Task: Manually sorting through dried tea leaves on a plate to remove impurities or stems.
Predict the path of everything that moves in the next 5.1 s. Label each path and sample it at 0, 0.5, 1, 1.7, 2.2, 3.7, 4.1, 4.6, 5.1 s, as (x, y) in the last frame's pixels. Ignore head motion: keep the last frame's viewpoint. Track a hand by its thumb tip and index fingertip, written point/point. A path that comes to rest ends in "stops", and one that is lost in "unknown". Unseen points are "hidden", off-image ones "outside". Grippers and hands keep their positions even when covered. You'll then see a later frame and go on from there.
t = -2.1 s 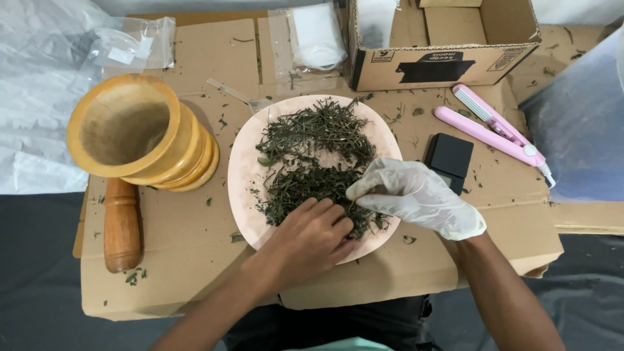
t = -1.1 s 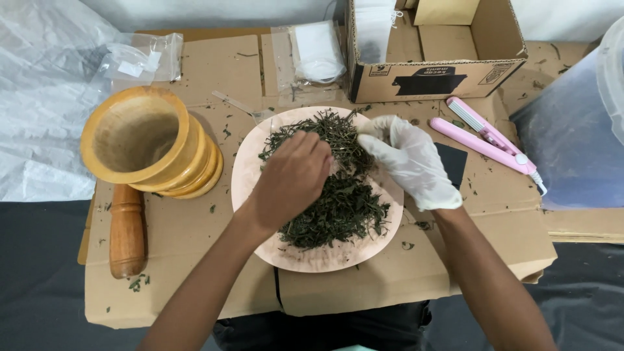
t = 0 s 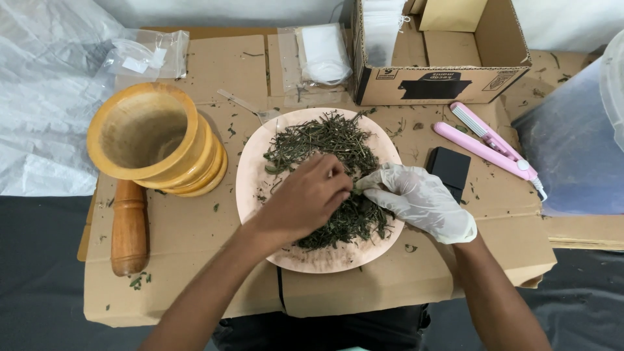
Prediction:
left hand: (347, 190)/(347, 194) (353, 198)/(347, 201) (349, 194)/(352, 196) (347, 196)/(345, 195) (338, 198)/(334, 199) (362, 200)/(358, 194) (360, 199)/(360, 197) (343, 182)/(342, 171) (347, 186)/(340, 183)
right hand: (363, 194)/(360, 179) (363, 203)/(365, 192) (367, 205)/(368, 199) (364, 197)/(361, 185) (375, 166)/(382, 168) (384, 195)/(387, 189) (378, 189)/(384, 184) (364, 174)/(373, 168) (369, 197)/(372, 184)

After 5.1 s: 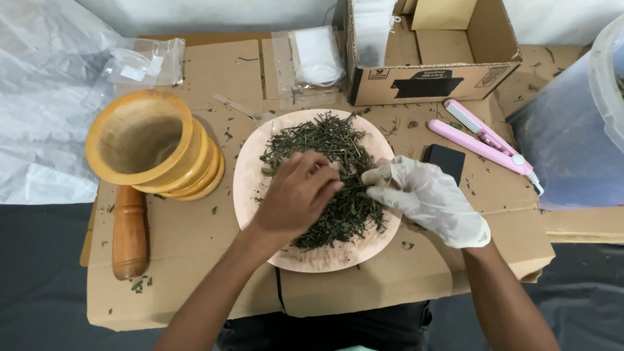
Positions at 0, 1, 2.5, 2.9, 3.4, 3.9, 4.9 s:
left hand: (343, 185)/(337, 182) (355, 200)/(344, 205) (335, 163)/(341, 174) (337, 155)/(341, 160) (338, 158)/(346, 153) (337, 159)/(340, 155) (343, 204)/(314, 215)
right hand: (365, 195)/(368, 182) (378, 188)/(375, 173) (368, 187)/(360, 174) (371, 184)/(362, 170) (367, 177)/(358, 165) (362, 166)/(361, 163) (357, 197)/(356, 181)

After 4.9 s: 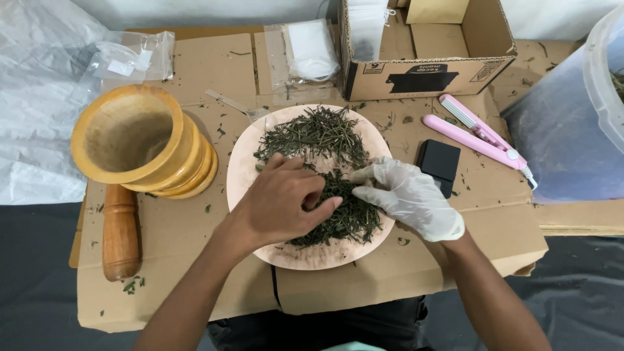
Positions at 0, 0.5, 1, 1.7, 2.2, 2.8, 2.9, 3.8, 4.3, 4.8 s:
left hand: (337, 201)/(309, 213) (355, 180)/(347, 180) (365, 188)/(358, 182) (359, 189)/(346, 198) (340, 193)/(322, 200) (349, 190)/(345, 189) (347, 190)/(345, 191) (357, 201)/(348, 200) (350, 194)/(341, 200) (351, 190)/(349, 197)
right hand: (351, 194)/(350, 178) (363, 188)/(360, 177) (362, 174)/(367, 177) (380, 152)/(377, 162) (352, 138)/(357, 126) (366, 213)/(379, 209) (371, 212)/(378, 211) (371, 211)/(379, 206) (358, 208)/(357, 197) (363, 195)/(361, 183)

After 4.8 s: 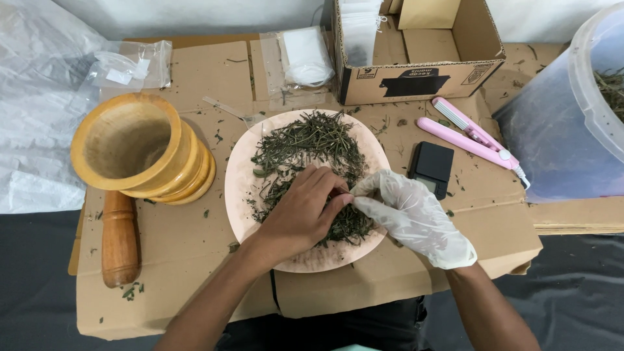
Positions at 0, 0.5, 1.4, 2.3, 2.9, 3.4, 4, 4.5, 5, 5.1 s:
left hand: (347, 192)/(345, 199) (336, 197)/(331, 201) (333, 201)/(329, 206) (340, 193)/(333, 198) (342, 207)/(337, 206) (346, 214)/(338, 218) (345, 199)/(341, 200) (337, 225)/(342, 222) (344, 219)/(343, 222) (343, 214)/(345, 216)
right hand: (359, 197)/(357, 186) (378, 168)/(380, 161) (356, 184)/(350, 176) (374, 191)/(376, 185) (356, 194)/(355, 184) (356, 220)/(352, 200) (358, 202)/(355, 192) (348, 150)/(353, 141) (355, 184)/(352, 179) (352, 196)/(350, 191)

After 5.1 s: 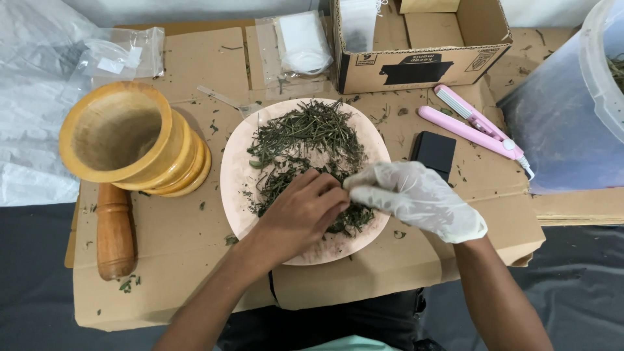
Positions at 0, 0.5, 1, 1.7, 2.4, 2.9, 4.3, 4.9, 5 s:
left hand: (340, 207)/(343, 209) (334, 194)/(337, 190) (322, 186)/(327, 179) (351, 187)/(339, 194) (336, 204)/(335, 205) (351, 202)/(338, 207) (341, 195)/(330, 200) (333, 185)/(330, 179) (325, 190)/(324, 187)
right hand: (349, 189)/(347, 183) (356, 188)/(351, 176) (345, 135)/(350, 142) (356, 192)/(351, 179) (356, 204)/(354, 195) (363, 202)/(367, 194) (353, 209)/(356, 195) (327, 131)/(332, 135) (328, 128)/(332, 126)

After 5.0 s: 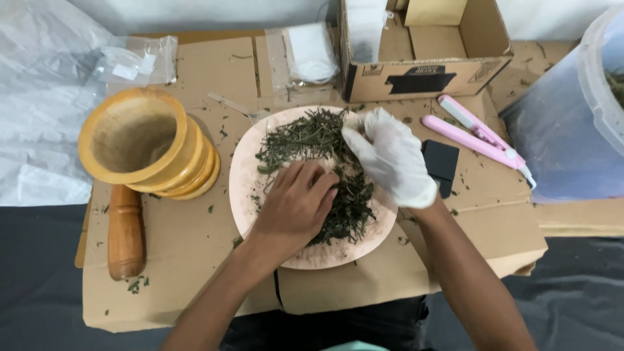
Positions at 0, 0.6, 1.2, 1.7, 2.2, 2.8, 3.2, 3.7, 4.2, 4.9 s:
left hand: (334, 191)/(333, 189) (348, 211)/(340, 210) (353, 199)/(346, 199) (346, 192)/(334, 193) (329, 187)/(321, 188) (331, 200)/(328, 203) (331, 198)/(327, 199) (343, 195)/(342, 186) (330, 192)/(327, 192) (332, 203)/(328, 195)
right hand: (338, 131)/(342, 130) (363, 205)/(359, 192) (366, 190)/(369, 184) (356, 200)/(354, 184) (339, 141)/(337, 133) (361, 189)/(363, 181) (357, 214)/(358, 200) (359, 196)/(358, 186) (374, 173)/(376, 171) (357, 199)/(353, 187)

